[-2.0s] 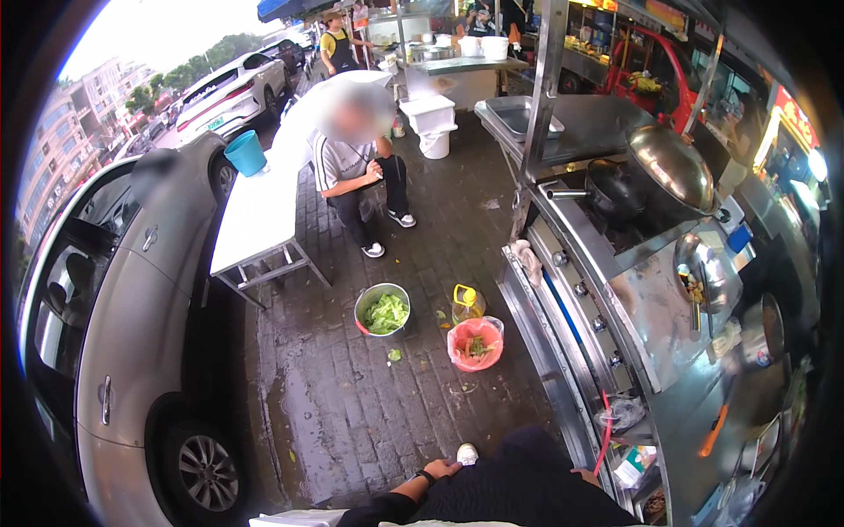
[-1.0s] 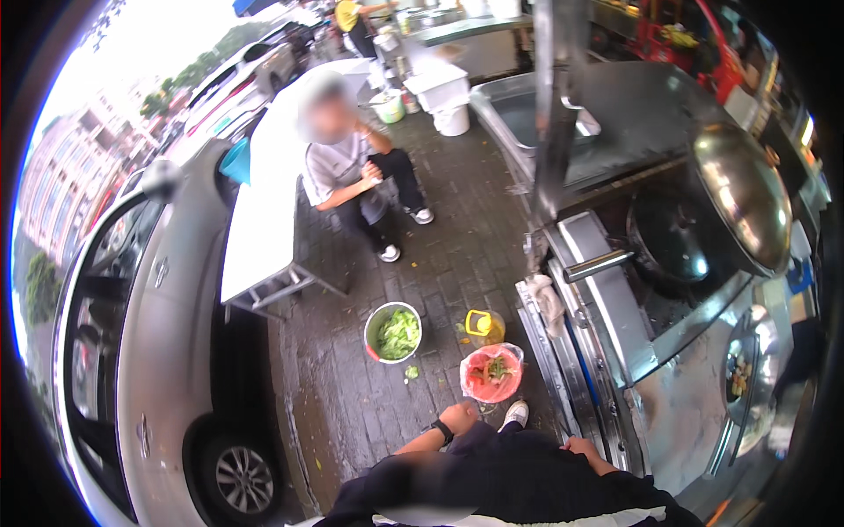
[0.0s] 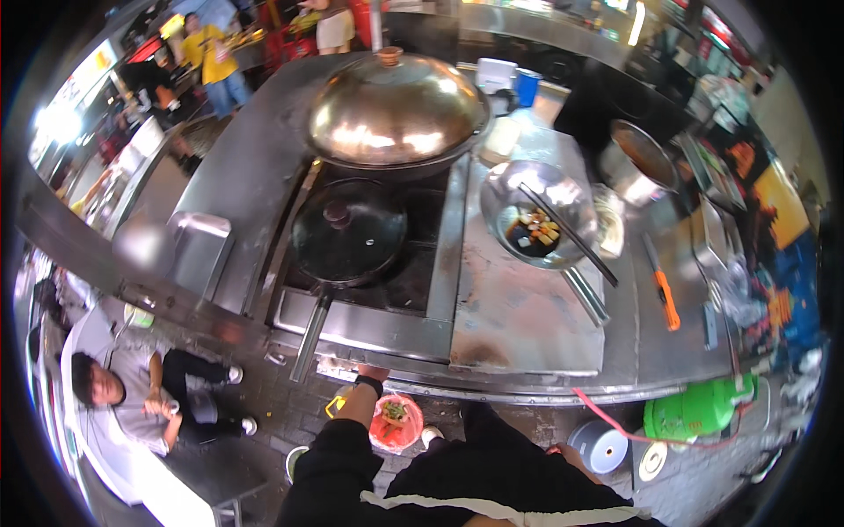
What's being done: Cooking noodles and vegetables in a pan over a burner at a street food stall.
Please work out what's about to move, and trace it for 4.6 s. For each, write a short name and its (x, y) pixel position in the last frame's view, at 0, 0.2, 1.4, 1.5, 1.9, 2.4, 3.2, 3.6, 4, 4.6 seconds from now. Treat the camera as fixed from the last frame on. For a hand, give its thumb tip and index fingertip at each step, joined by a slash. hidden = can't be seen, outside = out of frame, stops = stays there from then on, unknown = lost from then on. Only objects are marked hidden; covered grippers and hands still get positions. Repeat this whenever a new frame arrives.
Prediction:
domed metal wok lid: (396, 113) (396, 113) (335, 128) (300, 130) stops
steel pan with long handle: (538, 213) (538, 213) (538, 213) (538, 213) (538, 213) (538, 213) (538, 213) (538, 213) (520, 202) (506, 193)
left hand: (386, 359)/(382, 353) (422, 391)/(413, 385) (319, 64)/(305, 71) (287, 64)/(273, 72) (272, 80)/(261, 67) (436, 361)/(430, 347) (460, 351)/(457, 342) (580, 318)/(592, 311) (560, 286)/(566, 290) (492, 325)/(507, 320)
right hand: (544, 456)/(545, 452) (558, 433)/(561, 430) (677, 443)/(679, 443) (698, 372)/(700, 371) (628, 148)/(621, 133) (521, 148)/(487, 132) (564, 143)/(559, 131) (607, 255)/(592, 244) (591, 199)/(586, 197) (494, 85)/(485, 80)

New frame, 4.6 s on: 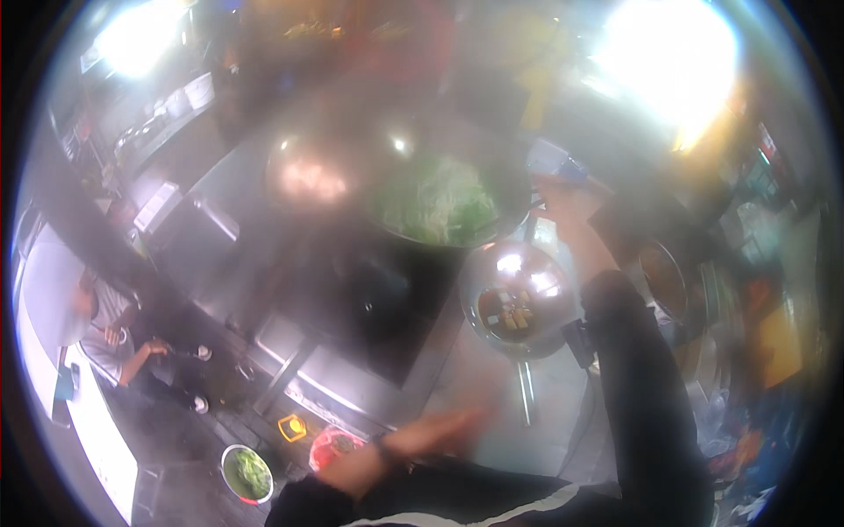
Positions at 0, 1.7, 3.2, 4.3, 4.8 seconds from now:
pair of long dark chopsticks: hidden (553, 208) (511, 239) (513, 183) (466, 189)
thick white noodles: (446, 200) (468, 203) (501, 296) stops
cooked leafy greens: (433, 206) (433, 206) (433, 206) (433, 206) (409, 210)
left hand: (461, 420)/(478, 416) (324, 474)/(322, 469) (357, 412)/(353, 410) (329, 473)/(331, 476) (328, 474)/(330, 476)
right hand: (541, 185)/(534, 176) (581, 222)/(574, 217) (561, 226)/(553, 217) (519, 158)/(515, 155) (485, 167)/(478, 165)

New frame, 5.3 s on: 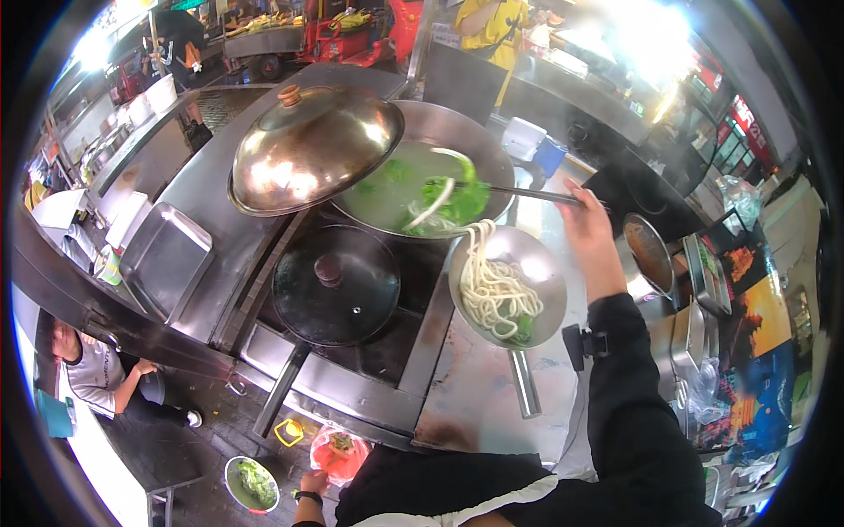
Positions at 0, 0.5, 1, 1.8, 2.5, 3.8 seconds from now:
pair of long dark chopsticks: (530, 194) (566, 237) (509, 222) (602, 259) (469, 168) (500, 222)
cooked leafy greens: (451, 198) (517, 279) (500, 320) stops
left hand: (325, 473)/(326, 474) (327, 482)/(328, 483) (327, 490)/(328, 492) (332, 481)/(329, 481) (338, 498)/(340, 498) (331, 486)/(331, 486)
right hand: (577, 190)/(568, 182) (619, 205)/(609, 197) (563, 208)/(552, 203) (647, 223)/(636, 213) (491, 148)/(488, 141) (560, 203)/(549, 193)

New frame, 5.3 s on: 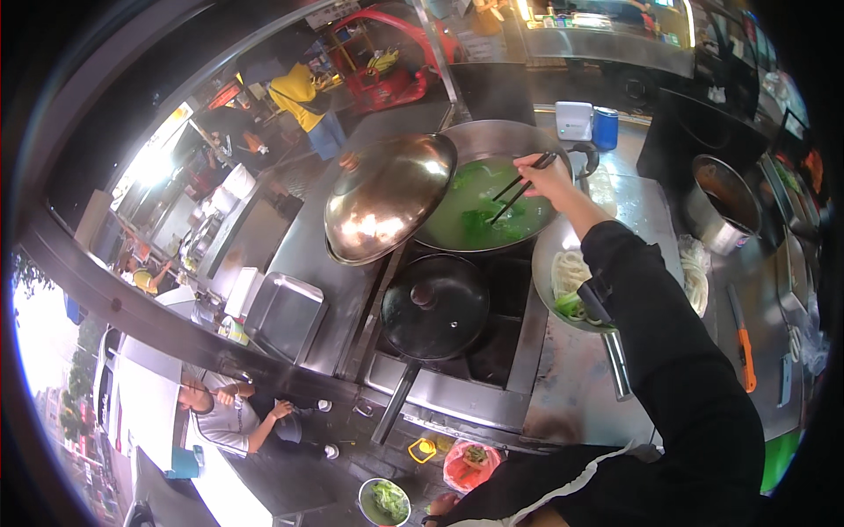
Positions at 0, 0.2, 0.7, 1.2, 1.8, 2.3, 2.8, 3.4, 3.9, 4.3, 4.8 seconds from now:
pair of long dark chopsticks: (520, 186) (498, 192) (545, 189) (651, 167) (504, 179) (575, 157) (644, 101) (507, 151) (501, 184) (588, 190) (664, 182)
left hand: (461, 501)/(458, 499) (462, 493)/(462, 496) (465, 489)/(465, 492) (465, 489)/(466, 490) (459, 493)/(458, 490) (460, 497)/(459, 495) (459, 477)/(459, 477) (462, 496)/(465, 495) (458, 484)/(459, 486) (455, 483)/(456, 483) (463, 484)/(463, 490)
right hand: (520, 168)/(516, 163) (502, 172)/(500, 169) (599, 157)/(591, 153) (660, 124)/(651, 118) (512, 154)/(509, 149) (615, 122)/(606, 116) (636, 82)/(626, 79) (506, 133)/(507, 128) (505, 160)/(499, 157) (634, 155)/(624, 146) (690, 139)/(681, 131)

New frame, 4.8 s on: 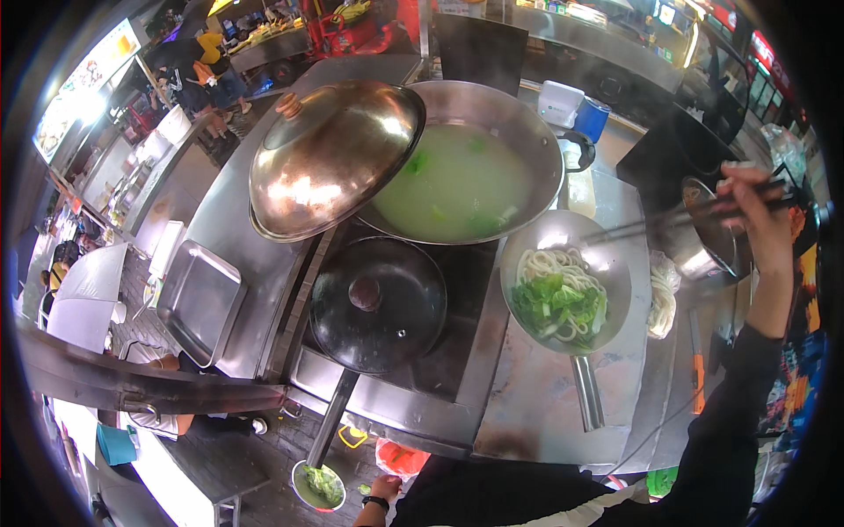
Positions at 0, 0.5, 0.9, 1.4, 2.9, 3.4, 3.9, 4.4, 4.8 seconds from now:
pair of long dark chopsticks: (686, 213) (517, 167) (554, 154) (591, 134) (494, 192) (640, 232) (598, 167) (488, 146) (477, 137)
left hand: (400, 479)/(401, 484) (399, 472)/(399, 473) (397, 476)/(396, 475) (392, 463)/(390, 461) (405, 462)/(405, 465) (408, 488)/(409, 488) (346, 467)/(325, 458) (368, 465)/(367, 460) (379, 488)/(382, 486)
right hand: (731, 182)/(717, 166) (532, 142)/(526, 134) (583, 119)/(572, 111) (652, 117)/(641, 102) (540, 158)/(533, 147) (712, 197)/(701, 176) (638, 144)/(626, 133) (500, 121)/(497, 116) (502, 106)/(496, 99)

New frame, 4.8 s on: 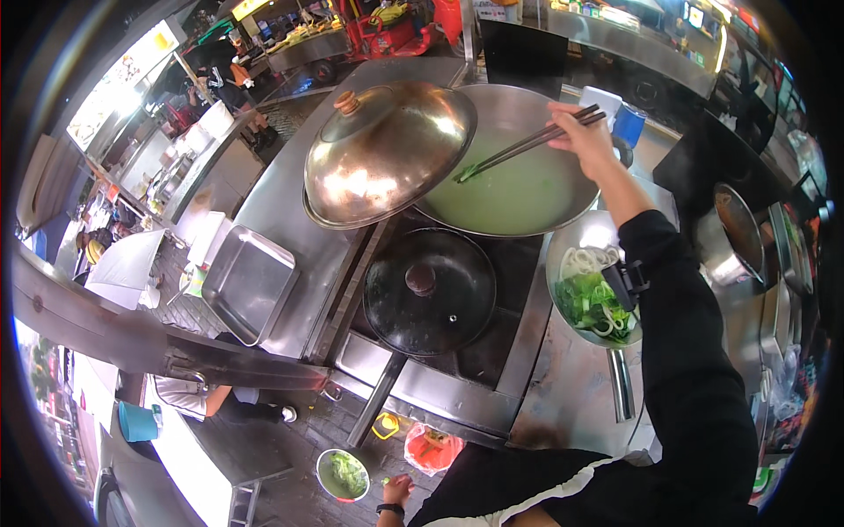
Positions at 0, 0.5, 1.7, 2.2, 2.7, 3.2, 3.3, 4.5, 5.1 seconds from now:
steel pan with long handle: (592, 281) (592, 281) (592, 281) (592, 281) (625, 291) (644, 379) (645, 391) (640, 427) (640, 427)
pair of long dark chopsticks: (531, 142) (540, 181) (526, 172) (676, 198) (728, 332) (683, 378) (683, 382) (697, 406) (704, 443)
thick white noodles: (591, 273) (591, 273) (591, 273) (591, 273) (615, 285) (628, 370) (632, 374) (615, 382) (623, 427)
cooked leafy greens: (591, 302) (591, 302) (591, 302) (591, 302) (620, 310) (629, 383) (632, 394) (650, 388) (644, 432)
left hand: (406, 481)/(409, 480) (409, 488)/(407, 489) (429, 451)/(431, 445) (463, 410)/(472, 406) (615, 372)/(627, 372) (620, 447)/(622, 443) (617, 455)/(620, 450) (629, 485)/(627, 477) (616, 493)/(618, 479)
right hand: (554, 114)/(548, 107) (565, 156)/(558, 148) (520, 160)/(512, 146) (692, 189)/(685, 166) (749, 321)/(745, 305) (706, 377)/(701, 366) (707, 385)/(702, 372) (712, 399)/(708, 390) (727, 438)/(722, 425)

